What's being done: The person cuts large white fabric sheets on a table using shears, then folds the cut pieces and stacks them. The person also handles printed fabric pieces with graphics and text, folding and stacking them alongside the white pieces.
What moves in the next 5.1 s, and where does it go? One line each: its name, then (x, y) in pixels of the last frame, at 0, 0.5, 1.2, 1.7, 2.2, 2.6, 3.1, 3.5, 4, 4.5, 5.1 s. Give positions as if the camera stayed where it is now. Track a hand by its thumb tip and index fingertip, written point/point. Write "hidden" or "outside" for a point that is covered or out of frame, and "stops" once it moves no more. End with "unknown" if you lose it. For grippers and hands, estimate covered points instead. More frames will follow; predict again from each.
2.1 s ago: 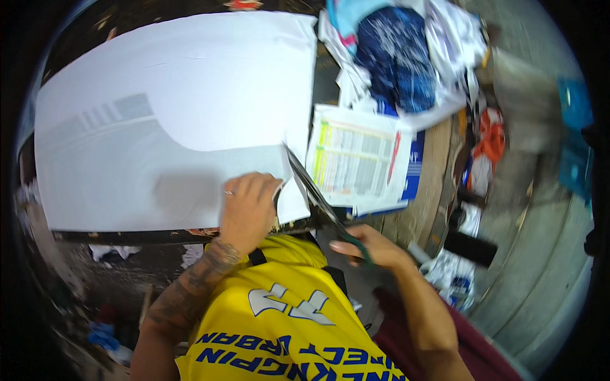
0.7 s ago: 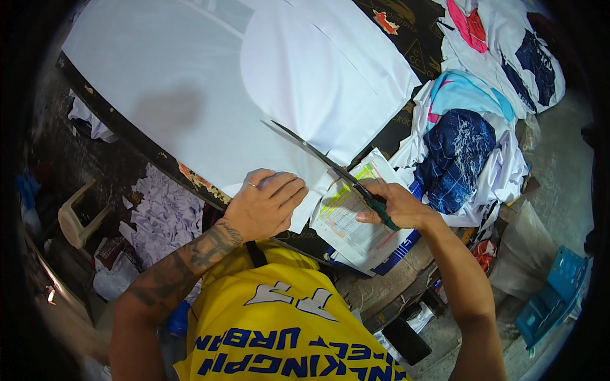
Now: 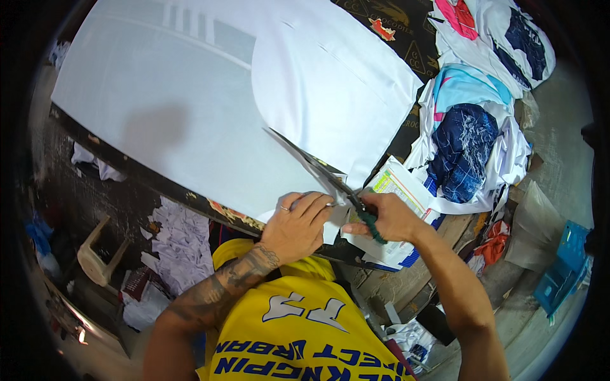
large green-handled shears: (341, 187) (284, 183) (254, 136) (309, 70) (278, 52) (245, 29) (226, 23) (196, 10) outside outside (177, 112)
white and pale grey striped jersey panel: (181, 119) (170, 115) (163, 119) (168, 113) (172, 113) (177, 113) (178, 116) (183, 116) (205, 116) (191, 91) (191, 91)
white fabric offcut: (329, 86) (329, 86) (329, 86) (329, 86) (329, 86) (329, 86) (329, 86) (329, 86) (329, 86) (329, 86) (406, 284)
left hand: (320, 229)/(330, 210) (213, 220)/(224, 213) (213, 203)/(234, 194) (228, 104)/(241, 76) (237, 114)/(248, 79) (245, 117)/(254, 83) (246, 115)/(253, 83) (245, 115)/(254, 82) (248, 115)/(264, 91) (166, 33)/(168, 13) (329, 320)/(351, 307)
right hand: (342, 232)/(365, 217) (272, 238)/(302, 238) (221, 163)/(244, 194) (325, 104)/(350, 101) (286, 87)/(330, 81) (244, 59)/(286, 55) (224, 49)/(269, 44) (187, 35)/(227, 15) (149, 16)/outside (160, 6)/(196, 2) (238, 291)/(240, 304)

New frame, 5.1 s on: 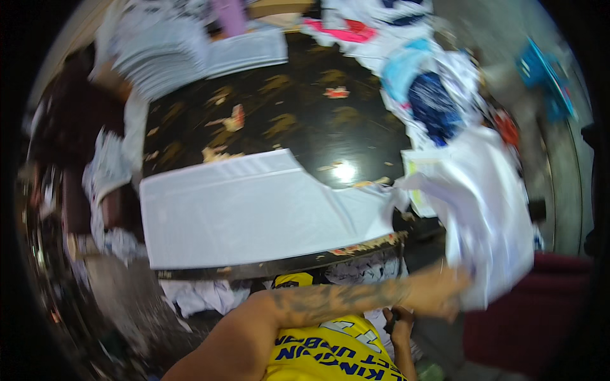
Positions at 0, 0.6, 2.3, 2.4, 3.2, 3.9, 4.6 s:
large green-handled shears: (272, 218) (368, 281) (354, 239) (358, 236) (452, 189) hidden hidden
white and pale grey striped jersey panel: (257, 211) (292, 220) (293, 215) (296, 215) (292, 214) (217, 238) (217, 231)
left hand: (445, 263)/(451, 245) (388, 181)/(391, 172) (318, 234)/(324, 220) (318, 234)/(324, 220) (407, 288)/(412, 279) (218, 282)/(226, 279) (231, 301)/(220, 294)
right hand: (384, 311)/(391, 320) (335, 299)/(335, 314) (321, 243)/(315, 262) (324, 240)/(319, 258) (445, 208)/(452, 204) (187, 212)/(210, 196) (266, 195)/(271, 197)

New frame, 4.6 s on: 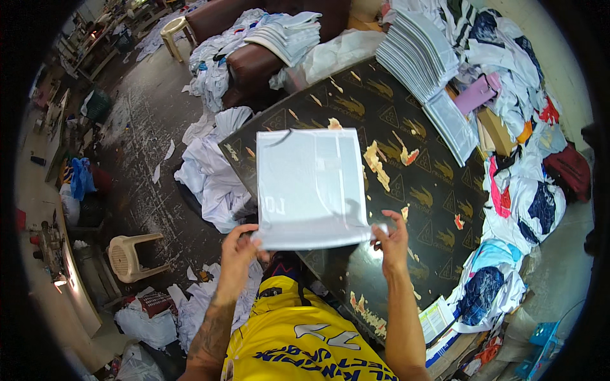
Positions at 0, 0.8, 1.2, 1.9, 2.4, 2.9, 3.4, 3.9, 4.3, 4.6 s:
white and pale grey striped jersey panel: (311, 189) (428, 142) (433, 163) (449, 208) (463, 206) (463, 206) (463, 206) (463, 206) (479, 198) (490, 182)
pale grey jersey panel lettered THO: hidden hidden hidden (465, 128) (442, 157) (469, 186) stops
small pale grey fabric piece: hidden hidden hidden hidden (392, 182) (391, 180) (427, 208) (461, 209) (477, 200) (489, 182)
left hand: (257, 238)/(252, 221) (409, 108)/(405, 97) (420, 130)/(420, 116) (438, 133)/(436, 131) (367, 195)/(370, 190) (368, 167)/(376, 160) (431, 180)/(432, 176) (449, 208)/(453, 198) (467, 180)/(469, 167) (466, 146)/(466, 133)
right hand: (374, 221)/(373, 225) (467, 163)/(472, 164) (457, 188)/(462, 194) (462, 214)/(475, 212) (434, 198)/(444, 192) (393, 199)/(402, 191) (449, 214)/(449, 212) (467, 231)/(474, 226) (492, 211)/(496, 216) (511, 202)/(518, 207)

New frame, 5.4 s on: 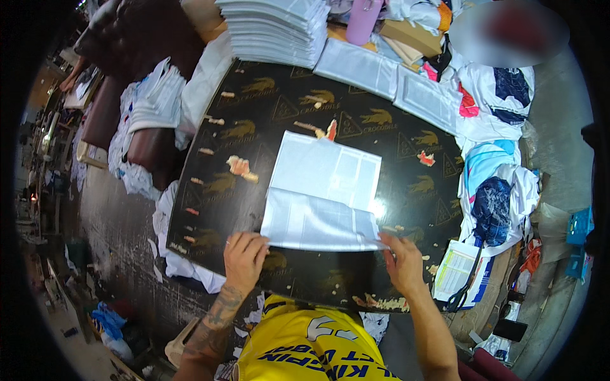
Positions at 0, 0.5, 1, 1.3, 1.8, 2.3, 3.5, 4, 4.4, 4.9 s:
pale grey jersey panel lettered THO: (322, 195) (318, 246) (321, 248) (325, 247) (325, 254) (322, 242) (438, 95) (426, 99) (408, 157) (402, 149)
left hand: (263, 245)/(263, 241) (274, 305)/(270, 301) (280, 194)/(275, 184) (295, 186)/(287, 182) (345, 206)/(345, 198) (259, 275)/(249, 275) (400, 82)/(391, 70) (405, 115)/(413, 104) (385, 180)/(391, 163) (375, 136)/(363, 120)
right hand: (387, 249)/(383, 240) (374, 303)/(370, 296) (370, 305)/(367, 298) (369, 306)/(366, 300) (369, 306)/(366, 299) (369, 306)/(366, 299) (471, 111)/(477, 109) (443, 133)/(452, 133) (442, 173)/(449, 177) (436, 148)/(443, 150)

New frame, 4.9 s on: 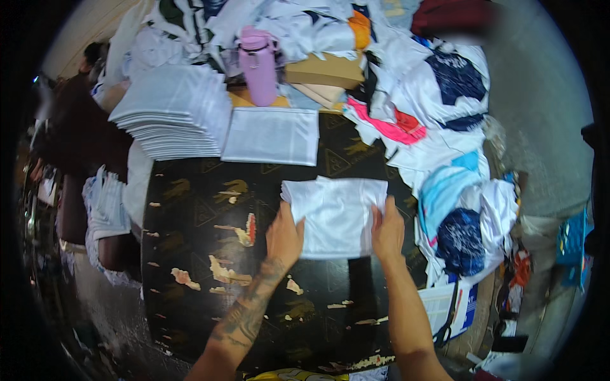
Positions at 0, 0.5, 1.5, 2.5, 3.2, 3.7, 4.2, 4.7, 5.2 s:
pale grey jersey panel lettered THO: (335, 217) (273, 134) stops
white fabric with navy WHA print: hidden hidden outside (256, 350) (356, 318) (412, 320) (412, 320) (412, 320) (363, 311)
blue patterned fabric bundle: (461, 241) (461, 241) (461, 241) (461, 241) (454, 231) (313, 327) (307, 347) (469, 227) (469, 244)
pale grey fabric bundle: hidden hidden hidden hidden (484, 238) (475, 220) (314, 314) (180, 310) (223, 359)
left hand: (300, 215)/(284, 200) (243, 151)/(228, 131) (278, 322)/(279, 304) (207, 327)/(187, 311) (300, 309)/(289, 285) (302, 307)/(307, 291) (269, 308)/(286, 282) (139, 334)/(141, 311) (202, 336)/(205, 314)
right hand: (375, 205)/(384, 203) (324, 134)/(341, 126) (445, 379)/(458, 372) (341, 354)/(356, 335) (444, 251)/(449, 243) (452, 224)/(471, 221) (344, 366)/(384, 308) (481, 231)/(503, 215) (353, 282)/(359, 262)

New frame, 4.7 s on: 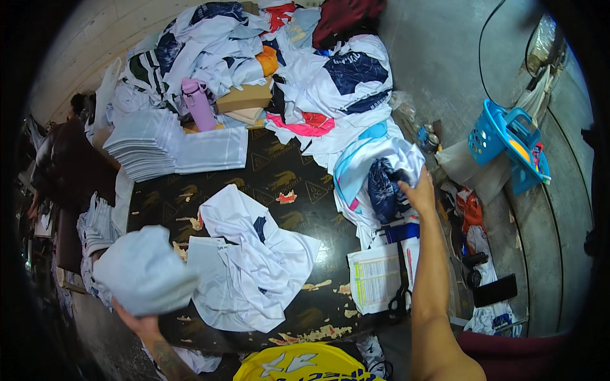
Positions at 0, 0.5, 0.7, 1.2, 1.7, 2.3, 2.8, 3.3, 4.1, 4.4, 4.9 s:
large green-handled shears: (403, 284) (403, 284) (403, 284) (403, 284) (403, 284) (403, 284) (403, 284) (403, 284) (403, 284) (403, 284) (412, 269)
white fabric with navy WHA print: (253, 259) (252, 247) (381, 152) (411, 145) hidden hidden hidden hidden hidden hidden hidden
blue patterned fabric bundle: (391, 186) (396, 201) stops
pale grey fabric bundle: (145, 271) (170, 306) (188, 291) (350, 185) (388, 155) stops
large white sheet with navy OUTLAW print: (348, 78) (348, 78) (348, 78) (348, 78) (347, 78) (263, 209) (119, 318) (125, 285) (202, 270) (214, 260) (203, 279)
left hand: (113, 293)/(118, 280) (156, 286)/(163, 275) (174, 270)/(183, 256) (303, 197)/(317, 190) (327, 118)/(329, 108) (216, 296)/(212, 289) (45, 289)/(39, 276) (130, 364)/(118, 351) (155, 248)/(140, 231) (166, 212)/(151, 195) (287, 354)/(289, 339)
right hand: (402, 184)/(421, 163) (276, 244)/(279, 227) (392, 162)/(405, 144) (374, 187)/(378, 160) (383, 165)/(385, 145) (344, 188)/(346, 163) (192, 261)/(173, 247) (270, 229)/(245, 209) (265, 300)/(276, 273) (296, 235)/(294, 207) (412, 289)/(419, 281)

